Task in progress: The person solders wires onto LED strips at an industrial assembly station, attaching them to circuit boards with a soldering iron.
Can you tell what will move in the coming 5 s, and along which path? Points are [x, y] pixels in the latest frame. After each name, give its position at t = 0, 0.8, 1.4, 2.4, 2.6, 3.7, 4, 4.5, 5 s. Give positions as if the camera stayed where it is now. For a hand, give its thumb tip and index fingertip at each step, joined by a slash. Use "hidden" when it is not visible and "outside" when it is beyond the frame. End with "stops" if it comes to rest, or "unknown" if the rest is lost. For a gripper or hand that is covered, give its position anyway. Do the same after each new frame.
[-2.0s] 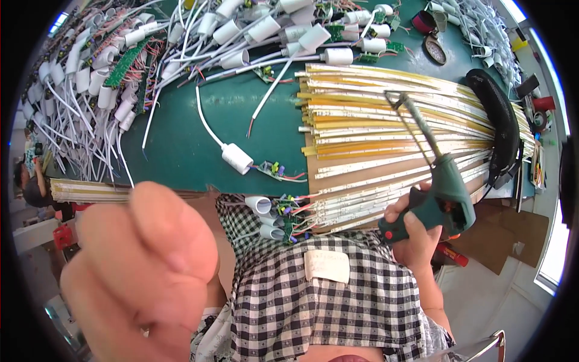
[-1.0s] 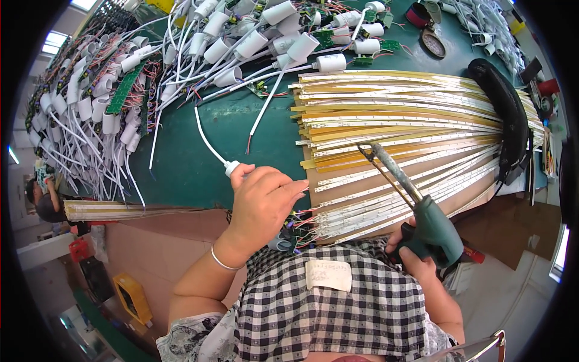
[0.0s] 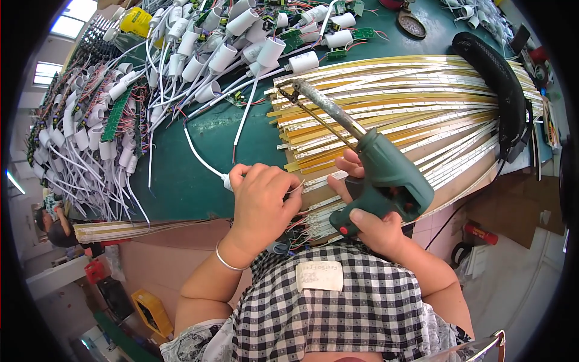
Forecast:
green soldering gun: [385, 167] [385, 165] [383, 163] [384, 164] [384, 164] [407, 244] [400, 244] [395, 243] [400, 244]
long white LED strip: [324, 180] [324, 180] [325, 179] [322, 182] [322, 181] [369, 165] stops
left hand: [295, 190]/[294, 188] [297, 187]/[293, 187] [295, 190]/[293, 188] [290, 202]/[299, 196] stops
right hand: [351, 214]/[355, 155] [351, 212]/[357, 153] [349, 210]/[356, 157] [351, 209]/[355, 163] [351, 209]/[355, 163] [394, 244]/[389, 237] [384, 258]/[385, 238] [380, 259]/[384, 229] [388, 257]/[387, 231]

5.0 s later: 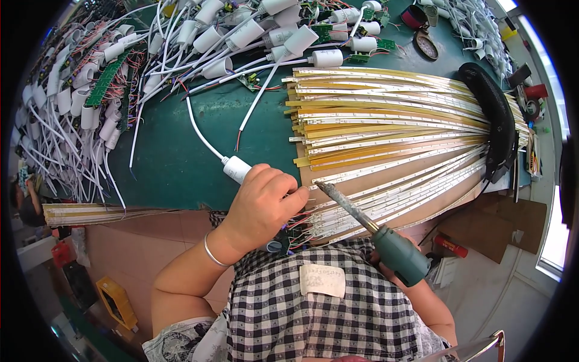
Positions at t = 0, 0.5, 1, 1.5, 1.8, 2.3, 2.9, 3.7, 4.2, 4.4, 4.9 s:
green soldering gun: [393, 247] [385, 164] [377, 171] [374, 170] [375, 168] [376, 168] [411, 241] [388, 249] [397, 250] [392, 250] [390, 250]
long white LED strip: [375, 168] [321, 183] [319, 186] [319, 186] [319, 186] [319, 187] [375, 170] stops
right hand: [382, 259]/[380, 234] [370, 208]/[355, 148] [358, 215]/[348, 154] [356, 212]/[344, 157] [357, 210]/[345, 156] [357, 209]/[347, 156] [389, 253]/[387, 228] [373, 272]/[380, 239] [381, 261]/[376, 247] [378, 261]/[376, 242] [377, 262]/[376, 240]

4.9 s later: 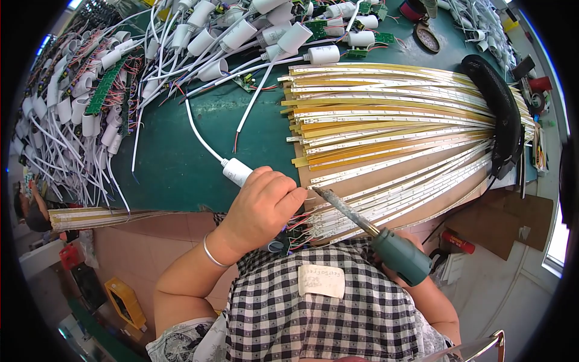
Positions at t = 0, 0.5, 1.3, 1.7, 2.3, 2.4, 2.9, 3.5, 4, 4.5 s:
green soldering gun: [394, 249] [391, 247] [401, 242] [405, 239] [404, 240] [404, 240] [397, 242] [389, 242] [402, 241] [406, 238]
right hand: [380, 262]/[379, 239] [378, 261]/[379, 236] [381, 256]/[378, 241] [386, 252]/[381, 231] [384, 252]/[381, 233] [384, 252]/[380, 235] [381, 255]/[377, 245] [372, 259]/[372, 241] [380, 257]/[378, 243] [386, 251]/[382, 235]

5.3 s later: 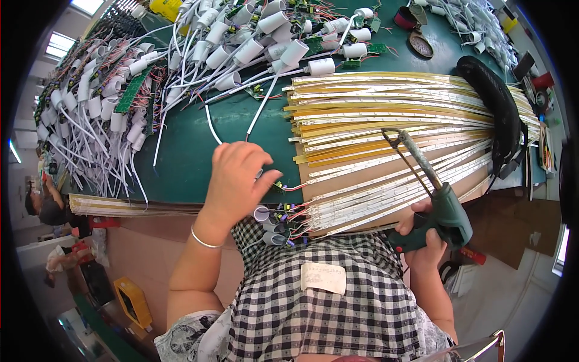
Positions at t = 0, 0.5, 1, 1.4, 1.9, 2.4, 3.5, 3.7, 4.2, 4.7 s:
green soldering gun: [446, 210] [446, 199] [448, 186] [446, 191] [442, 196] [440, 201] [412, 158] [411, 164] [397, 170] [393, 169]
white end cap with cable and circuit board: [253, 173] [252, 212] [264, 217] [264, 217] [264, 217] [264, 217] [264, 217] hidden hidden hidden
white end cap with cable and circuit board: [294, 52] [294, 52] [296, 32] [225, 71] [230, 150] [229, 153] [260, 161] [258, 165] [242, 170] [239, 172]
left hand: [277, 175]/[268, 166] [273, 214]/[260, 206] [309, 40]/[298, 18] [227, 62]/[257, 37] [262, 169]/[273, 150] [287, 171]/[283, 168] [316, 173]/[313, 173] [315, 175]/[312, 171] [304, 175]/[304, 174] [301, 180]/[299, 180]
right hand: [431, 231]/[425, 196] [434, 223]/[431, 190] [432, 210]/[428, 179] [430, 213]/[427, 181] [426, 219]/[421, 187] [423, 225]/[414, 191] [408, 183]/[393, 147] [403, 189]/[390, 155] [386, 201]/[363, 163] [379, 202]/[357, 166]

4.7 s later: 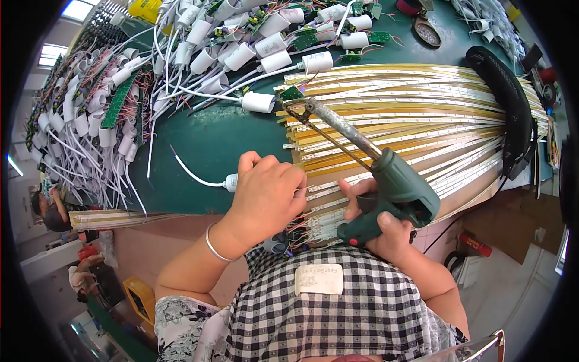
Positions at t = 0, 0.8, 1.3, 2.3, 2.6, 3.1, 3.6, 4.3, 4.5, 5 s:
green soldering gun: [398, 180] [395, 178] [394, 177] [411, 242] [409, 236] [411, 235] [406, 240] [398, 241] [396, 241] [403, 243]
right hand: [381, 219]/[359, 174] [377, 216]/[361, 170] [375, 214]/[361, 170] [388, 255]/[385, 239] [390, 251]/[384, 239] [389, 253]/[389, 229] [388, 256]/[383, 243] [382, 258]/[379, 241] [381, 259]/[377, 242] [382, 258]/[381, 238]

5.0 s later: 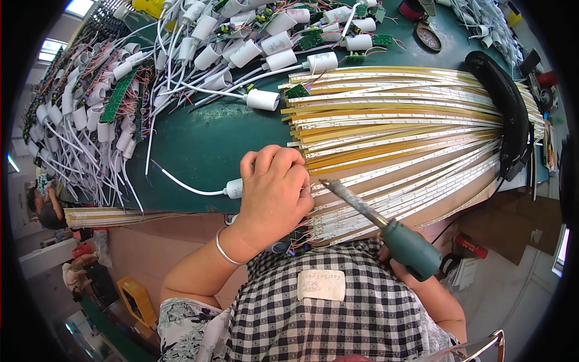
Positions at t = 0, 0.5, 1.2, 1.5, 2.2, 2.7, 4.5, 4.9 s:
green soldering gun: [404, 243] [438, 207] [412, 182] [399, 171] [396, 170] [422, 237] [395, 245] [417, 242]
right hand: [383, 257]/[382, 238] [416, 239]/[405, 187] unknown

